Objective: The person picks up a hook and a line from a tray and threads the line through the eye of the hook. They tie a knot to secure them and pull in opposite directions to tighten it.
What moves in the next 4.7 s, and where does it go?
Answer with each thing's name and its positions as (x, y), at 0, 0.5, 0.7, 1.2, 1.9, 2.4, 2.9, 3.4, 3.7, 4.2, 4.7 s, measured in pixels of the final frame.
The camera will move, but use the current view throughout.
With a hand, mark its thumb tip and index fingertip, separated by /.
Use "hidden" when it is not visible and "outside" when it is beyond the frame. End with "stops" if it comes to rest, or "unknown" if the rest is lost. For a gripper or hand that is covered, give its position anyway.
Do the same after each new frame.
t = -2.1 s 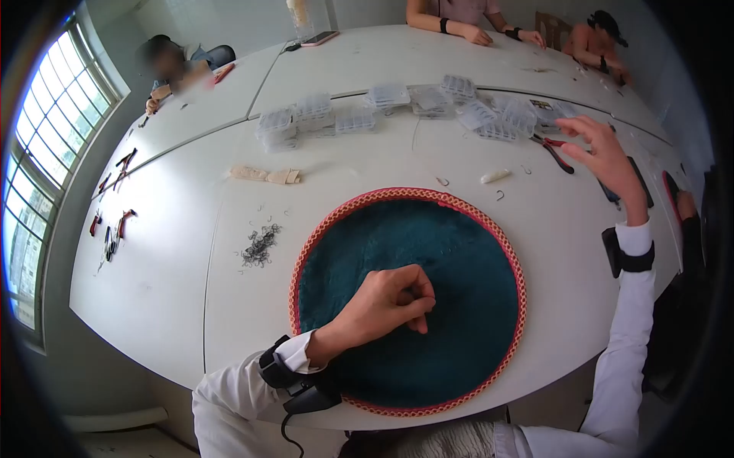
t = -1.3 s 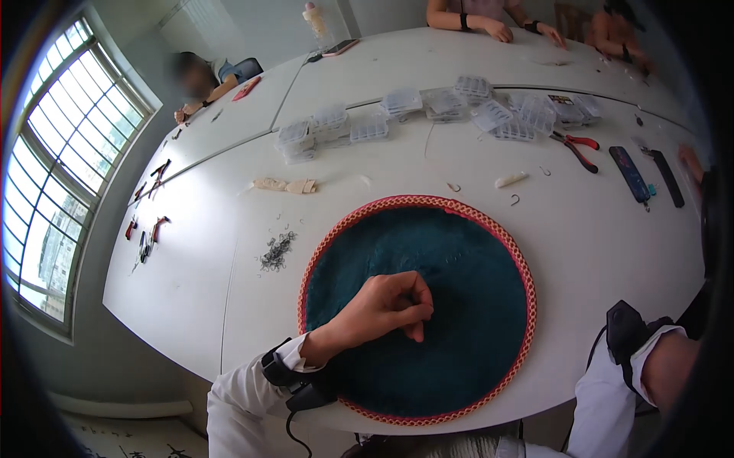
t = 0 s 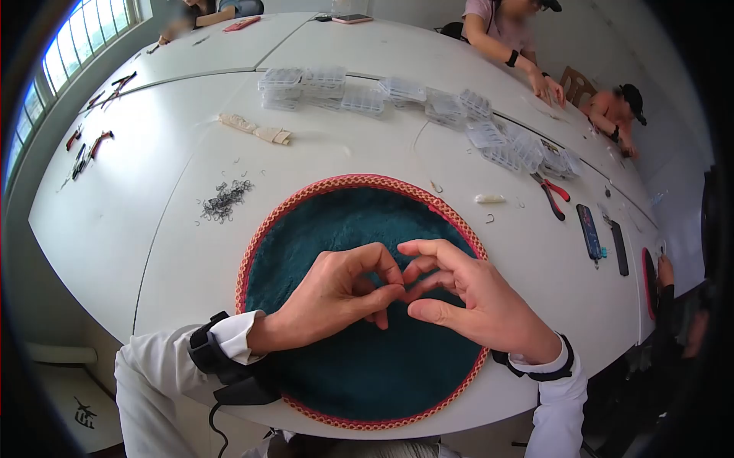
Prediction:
small metal fishing hook: hidden (417, 306) (430, 316) (540, 296) (552, 295) (538, 292) (514, 287) hidden hidden hidden (515, 266)
left hand: (398, 289)/(389, 287) (411, 312)/(403, 306) (418, 324)/(411, 313) (534, 310)/(516, 289) (541, 285)/(519, 264) (536, 286)/(517, 274) (509, 286)/(498, 277) (512, 277)/(505, 263) (498, 273)/(491, 265) (486, 277)/(494, 244) (476, 254)/(484, 242)
right hand: (411, 308)/(404, 254) (424, 307)/(431, 300) (441, 313)/(440, 308) (556, 299)/(537, 289) (569, 282)/(548, 270) (561, 280)/(522, 283) (531, 283)/(504, 275) (547, 264)/(510, 258) (539, 271)/(503, 264) (552, 259)/(521, 260) (539, 251)/(509, 258)

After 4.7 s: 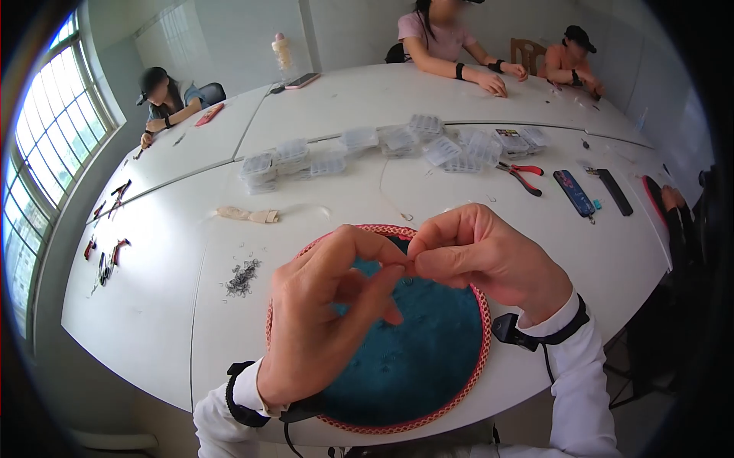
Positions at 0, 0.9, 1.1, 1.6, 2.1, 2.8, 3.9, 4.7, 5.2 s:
small metal fishing hook: (409, 273) (416, 273) (420, 275) (438, 289) (421, 319) (423, 338) stops
left hand: (381, 273)/(383, 263) (393, 289)/(391, 285) (401, 284)/(395, 282) (436, 311)/(425, 300) (412, 327)/(407, 323) (417, 349)/(414, 346) (415, 348)/(412, 345) (418, 352)/(413, 354) (415, 349)/(412, 345)
right hand: (421, 257)/(408, 267) (433, 277)/(435, 270) (431, 277)/(431, 273) (445, 285)/(442, 289) (425, 316)/(427, 318) (443, 336)/(430, 325) (440, 339)/(432, 330) (439, 342)/(439, 339) (440, 340)/(437, 337)

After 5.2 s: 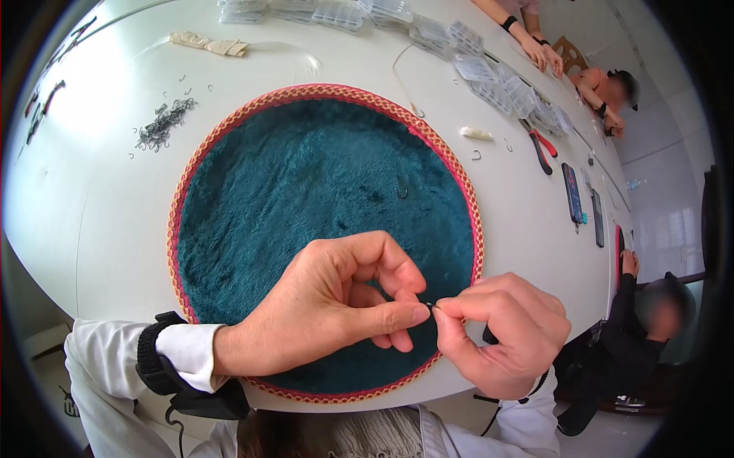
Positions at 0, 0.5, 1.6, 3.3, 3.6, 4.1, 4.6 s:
thin clear fishing line: hidden hidden (423, 299) (416, 307) (415, 300) (424, 312) (424, 315)
left hand: (421, 316)/(413, 307) (418, 317)/(414, 306) (416, 302)/(412, 299) (406, 295)/(399, 300) (405, 292)/(398, 293) (413, 329)/(413, 308) (409, 322)/(411, 311)
right hand: (449, 307)/(459, 307) (445, 307)/(455, 305) (451, 304)/(462, 300) (444, 316)/(448, 311) (447, 315)/(451, 309) (459, 308)/(476, 311) (449, 324)/(461, 322)

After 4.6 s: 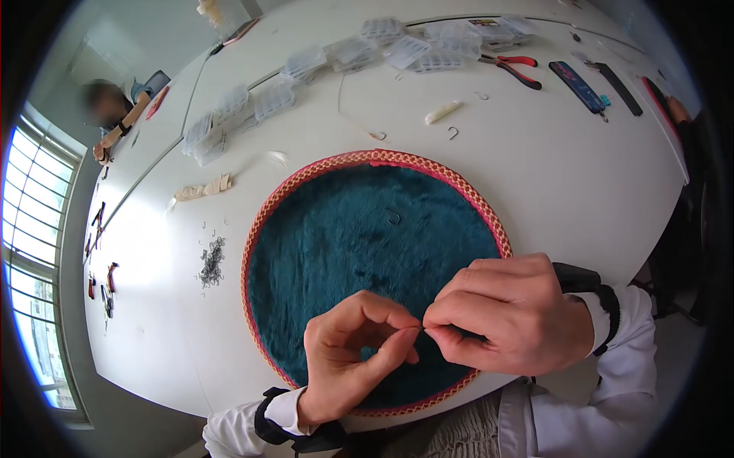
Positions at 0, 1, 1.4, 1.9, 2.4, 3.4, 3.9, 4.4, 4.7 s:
small metal fishing hook: (423, 327) (427, 328) (425, 327) hidden hidden (419, 330) (427, 335) stops
left hand: (411, 335)/(409, 326) (414, 336)/(410, 325) (413, 333)/(409, 321) (399, 322)/(396, 317) (404, 325)/(398, 323) (409, 332)/(405, 325) (414, 342)/(410, 333) (416, 345)/(414, 335) (415, 343)/(411, 329)
right hand: (452, 323)/(451, 322) (446, 322)/(458, 320) (444, 321)/(455, 319) (439, 323)/(434, 302) (437, 321)/(431, 317) (432, 327)/(433, 321) (440, 333)/(447, 331) (436, 346)/(444, 344) (440, 340)/(442, 341)

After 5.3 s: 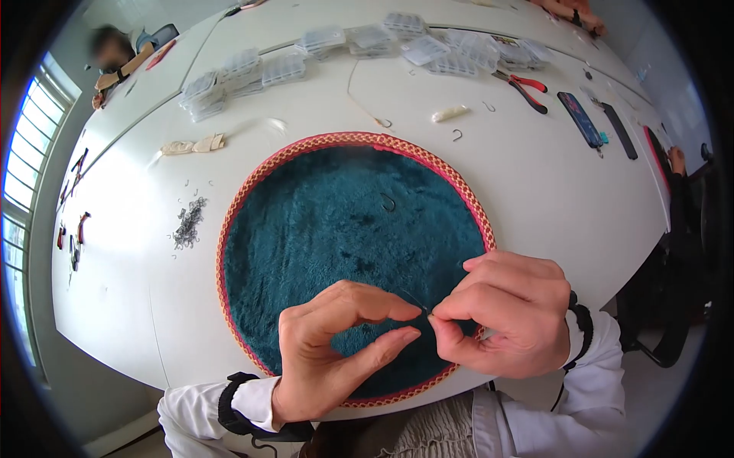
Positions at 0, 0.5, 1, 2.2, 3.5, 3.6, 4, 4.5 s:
small metal fishing hook: (430, 314) (425, 327) (410, 310) (419, 314) (416, 314) (416, 314) (416, 324) (416, 327)
thin clear fishing line: (423, 307) (433, 306) (427, 297) (423, 311) (422, 312) (422, 312) (418, 323) hidden
left hand: (410, 338)/(407, 316) (411, 335)/(411, 321) (399, 319)/(393, 310) (406, 324)/(409, 310) (397, 325)/(383, 313) (401, 330)/(386, 318) (401, 334)/(394, 322) (387, 336)/(395, 330)
right hand: (454, 309)/(466, 316) (450, 318)/(455, 325) (438, 306)/(444, 288) (437, 310)/(442, 302) (435, 312)/(443, 309) (435, 314)/(441, 309) (432, 323)/(437, 317) (431, 329)/(428, 320)

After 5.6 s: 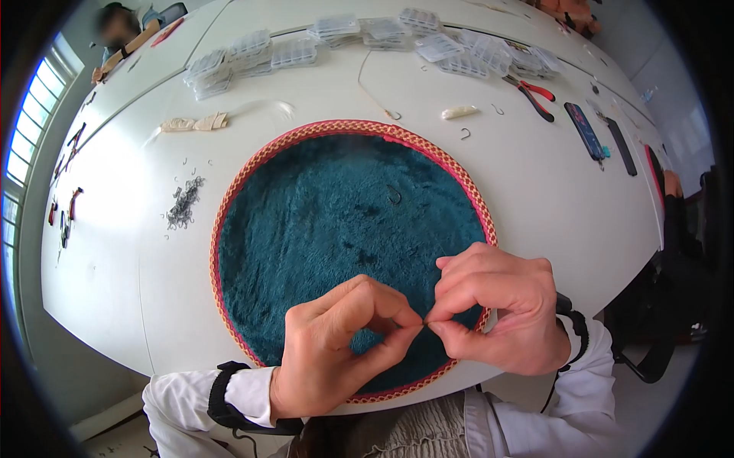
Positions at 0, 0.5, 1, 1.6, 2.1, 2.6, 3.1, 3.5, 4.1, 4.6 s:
small metal fishing hook: (424, 323) (420, 322) (416, 325) (417, 327) (422, 334) (423, 334) (421, 330) (421, 333) stops
thin clear fishing line: (427, 322) (422, 320) (423, 324) (423, 329) (424, 329) (428, 324) (428, 328) (428, 331) (427, 336) (422, 338)
right hand: (440, 318)/(447, 315) (443, 321)/(442, 317) (444, 332)/(448, 307) (436, 339)/(444, 336) (432, 328)/(436, 328) (448, 321)/(450, 313) (450, 346)/(438, 325) (430, 356)/(423, 337) (445, 334)/(445, 331) (430, 345)/(430, 341)

